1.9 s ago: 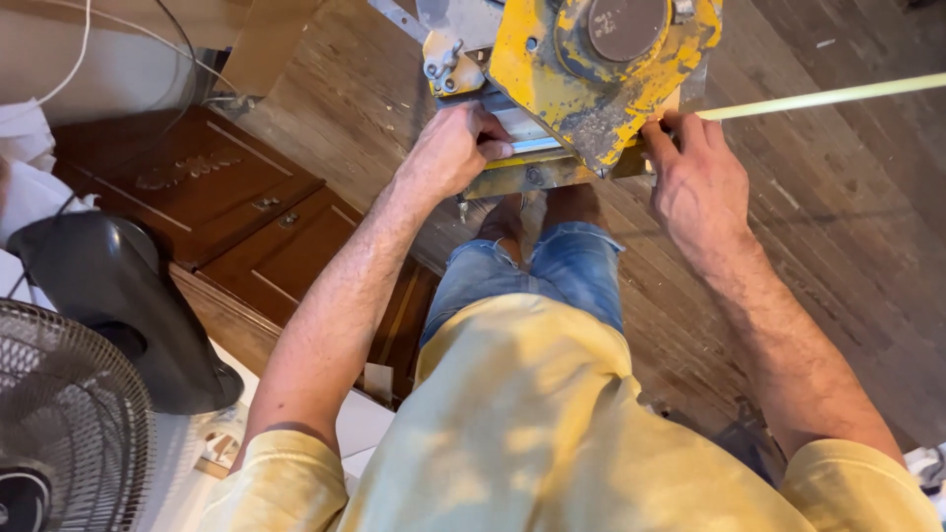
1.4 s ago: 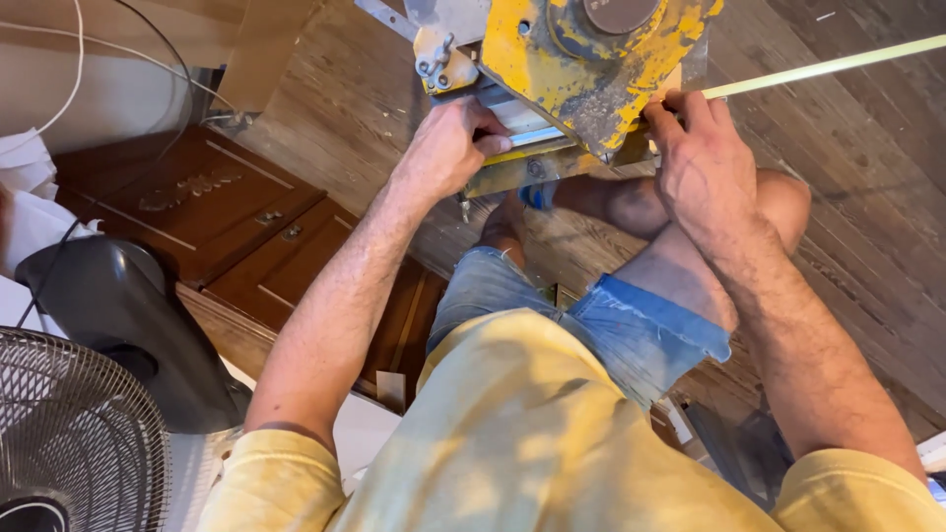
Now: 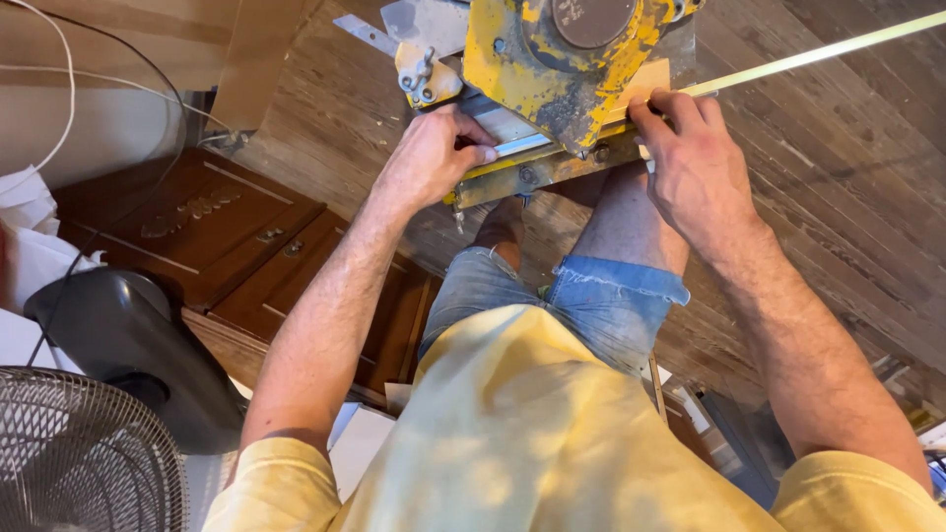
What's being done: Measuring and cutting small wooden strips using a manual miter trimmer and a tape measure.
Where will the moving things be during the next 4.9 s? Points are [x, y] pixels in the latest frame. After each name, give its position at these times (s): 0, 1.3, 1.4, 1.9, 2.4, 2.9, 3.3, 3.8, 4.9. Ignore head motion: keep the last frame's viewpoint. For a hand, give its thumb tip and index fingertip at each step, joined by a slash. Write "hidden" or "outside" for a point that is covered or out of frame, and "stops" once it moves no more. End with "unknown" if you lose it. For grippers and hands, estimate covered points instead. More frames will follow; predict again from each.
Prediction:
long thin wooden strip: [791, 62] [823, 49] [834, 51] [872, 50] [854, 52] [882, 50] [895, 55] [935, 43] [782, 69]
short white wooden strips: [513, 146] [508, 147] [513, 144] [514, 142] [515, 145] [491, 157] [488, 160] stops
small pencil stub: [646, 155] [639, 154] [644, 148] [644, 149] [644, 151] [646, 156] [644, 152] [694, 120] [578, 262]
left hand: [494, 154]/[493, 147] [485, 156]/[486, 147] [494, 151]/[495, 142] [485, 146]/[490, 141] [497, 153]/[500, 144] [469, 167]/[471, 157] [469, 168]/[472, 156] [470, 176]/[470, 163] [465, 177]/[464, 164]
right hand: [651, 179]/[638, 103] [646, 152]/[631, 119] [654, 153]/[636, 116] [653, 141]/[633, 120] [653, 143]/[638, 112] [655, 141]/[638, 118] [660, 141]/[641, 126] [703, 115]/[691, 117] [554, 254]/[547, 233]

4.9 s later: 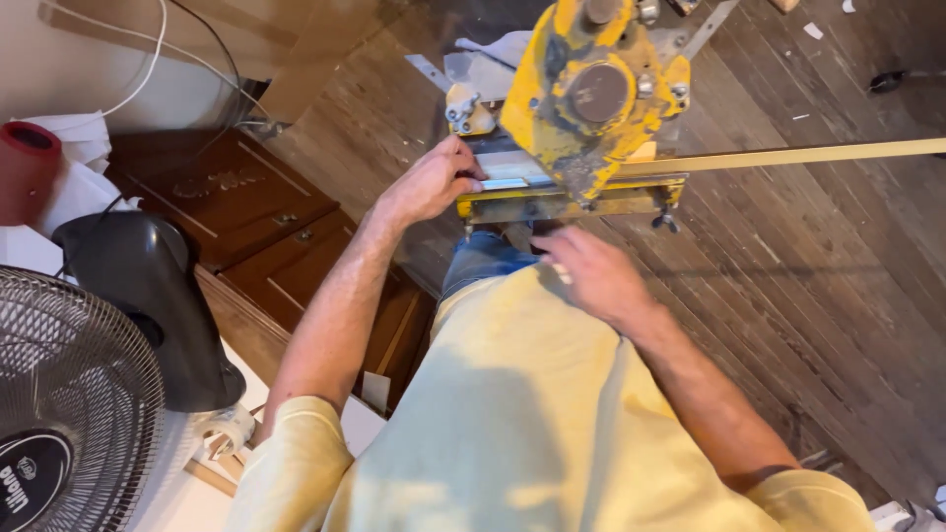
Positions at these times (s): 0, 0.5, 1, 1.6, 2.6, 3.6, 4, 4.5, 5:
short white wooden strips: [500, 183] [488, 183] [474, 184] [477, 182] [489, 183] [465, 180] [458, 157] stops
small pencil stub: [560, 272] [491, 206] [503, 195] [510, 188] [505, 199] [469, 226] [460, 186] [460, 174] [475, 170]
left hand: [482, 189]/[483, 179] [484, 190]/[480, 182] [441, 203]/[432, 175] [442, 190]/[434, 183] [454, 187]/[455, 182] [449, 203]/[441, 176] [447, 177]/[438, 153] [449, 167]/[447, 155] [441, 166]/[441, 135]
right hand: [543, 262]/[540, 244] [505, 207]/[490, 184] [516, 199]/[503, 176] [520, 194]/[502, 176] [515, 207]/[502, 183] [490, 216]/[477, 178] [484, 183]/[471, 147] [479, 174]/[472, 146] [484, 175]/[477, 156]

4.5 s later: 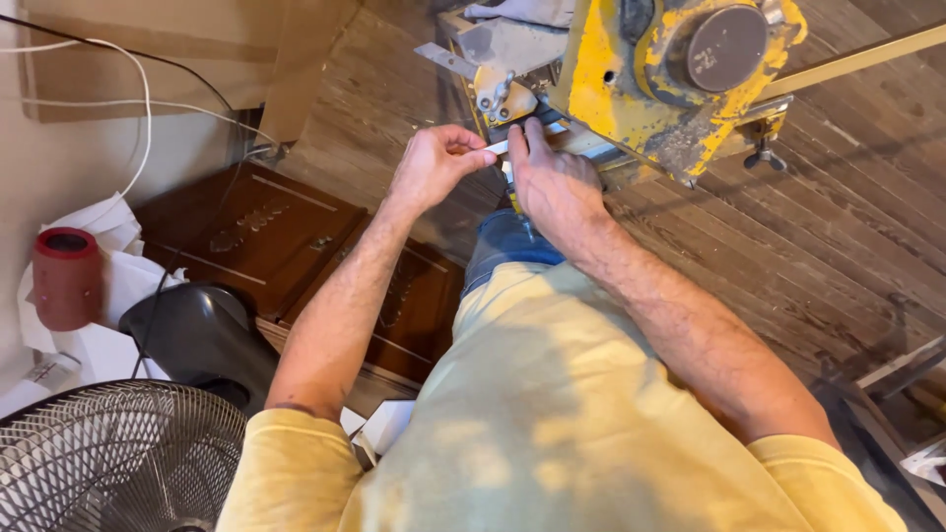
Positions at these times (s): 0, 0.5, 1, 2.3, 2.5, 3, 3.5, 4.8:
small pencil stub: [507, 170] [522, 159] [537, 148] [516, 171] stops
left hand: [492, 164]/[484, 149] [482, 166]/[473, 129] [479, 170]/[464, 157] [486, 168]/[505, 147] [488, 165]/[507, 145] stops
right hand: [530, 164]/[513, 133] [536, 164]/[522, 142] [562, 157]/[547, 139] [542, 170]/[528, 137] [541, 168]/[529, 134] [541, 163]/[530, 132] [535, 167]/[517, 137] [536, 161]/[519, 134]

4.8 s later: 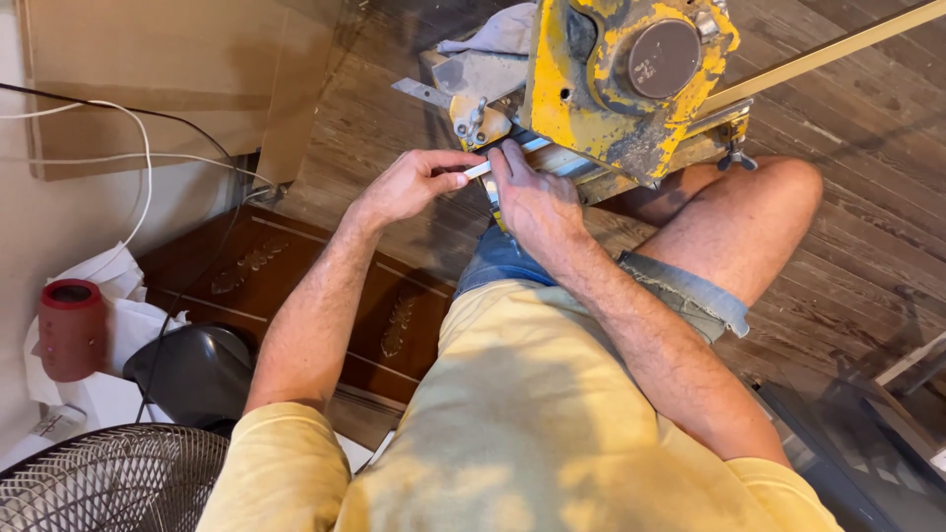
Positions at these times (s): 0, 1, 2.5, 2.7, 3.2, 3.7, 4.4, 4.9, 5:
short white wooden strips: [485, 167] [486, 166] [482, 164] [481, 164] [482, 164] [483, 163] [484, 162] [479, 172] [464, 190]
small pencil stub: [491, 191] [491, 190] [491, 188] [489, 188] [491, 188] [490, 188] [489, 184] [481, 208] [476, 276]
left hand: [467, 184]/[482, 163] [466, 182]/[481, 161] [464, 179]/[481, 159] [463, 180]/[480, 160] [464, 179]/[480, 160] [465, 178]/[480, 158] [469, 173]/[485, 153] [450, 196]/[467, 173] [429, 222]/[446, 200]
right hand: [512, 182]/[493, 158] [513, 183]/[493, 156] [508, 179]/[491, 154] [508, 180]/[492, 157] [508, 178]/[492, 155] [507, 176]/[492, 154] [509, 175]/[494, 149] [499, 202]/[471, 164] [472, 248]/[447, 219]

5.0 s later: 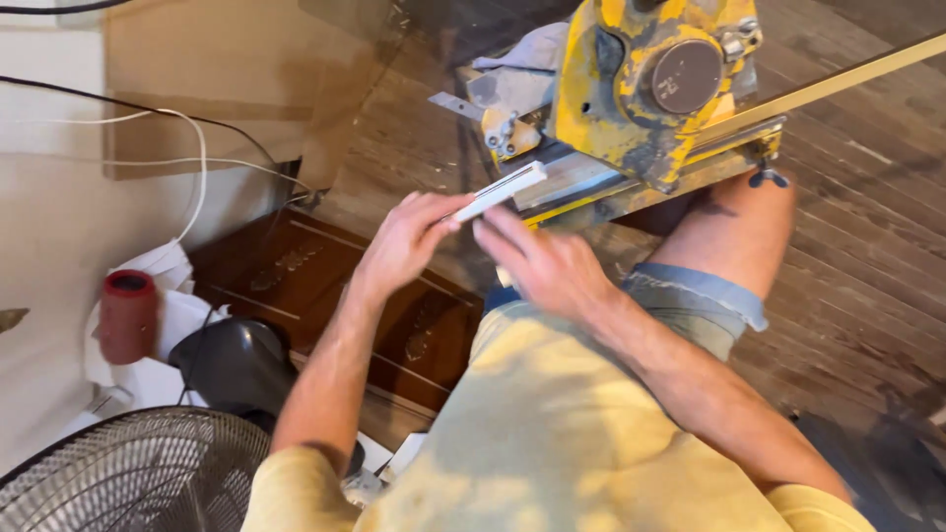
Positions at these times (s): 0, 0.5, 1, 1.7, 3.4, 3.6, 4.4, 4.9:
short white wooden strips: [495, 194] [492, 240] [692, 319] outside hidden outside outside outside
small pencil stub: [504, 276] [600, 304] [793, 304] outside outside outside outside outside
left hand: [460, 223]/[477, 202] [460, 280]/[458, 249] [669, 363]/[672, 332] outside unknown
right hand: [501, 249]/[478, 220] [561, 304]/[550, 297] [748, 309]/[729, 275] outside outside outside outside outside

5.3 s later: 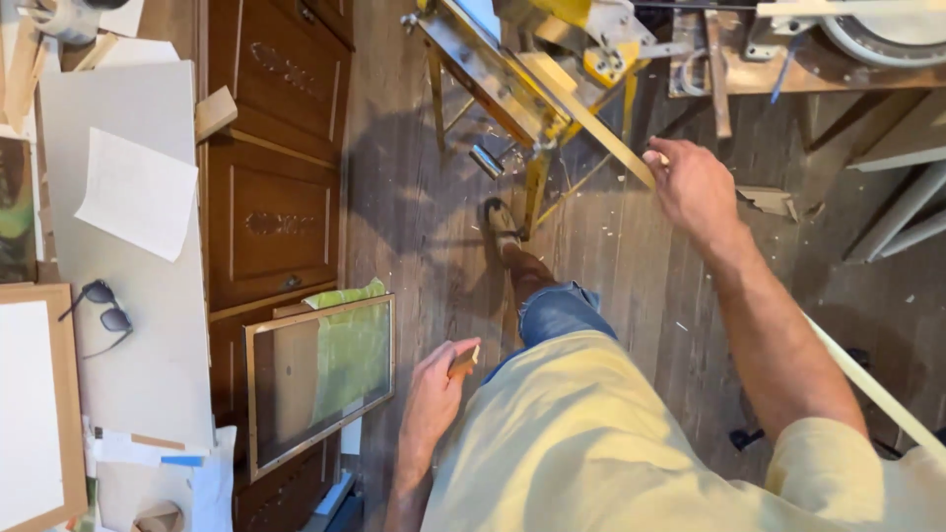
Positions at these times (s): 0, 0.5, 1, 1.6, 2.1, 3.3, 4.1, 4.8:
long thin wooden strip: [783, 303] [696, 277] [700, 318] [719, 297] [723, 307] [776, 334] [799, 364] [807, 361]
short white wooden strips: [463, 362] [563, 120] [580, 116] [578, 108] [578, 110] [568, 91] stops
small pencil stub: [661, 158] [678, 163] [658, 171] [661, 142] [655, 129] [711, 193] [715, 213] [722, 211]
left hand: [460, 362]/[479, 340] [543, 112]/[566, 91] [573, 91]/[595, 79] [568, 82]/[585, 68] [566, 81]/[582, 69] [562, 100]/[594, 80] stops
right hand: [644, 157]/[649, 150] [666, 160]/[681, 172] [649, 166]/[655, 167] [642, 128]/[646, 155] [633, 119]/[641, 151] [689, 182]/[701, 213] [698, 202]/[718, 231] [704, 200]/[726, 227]

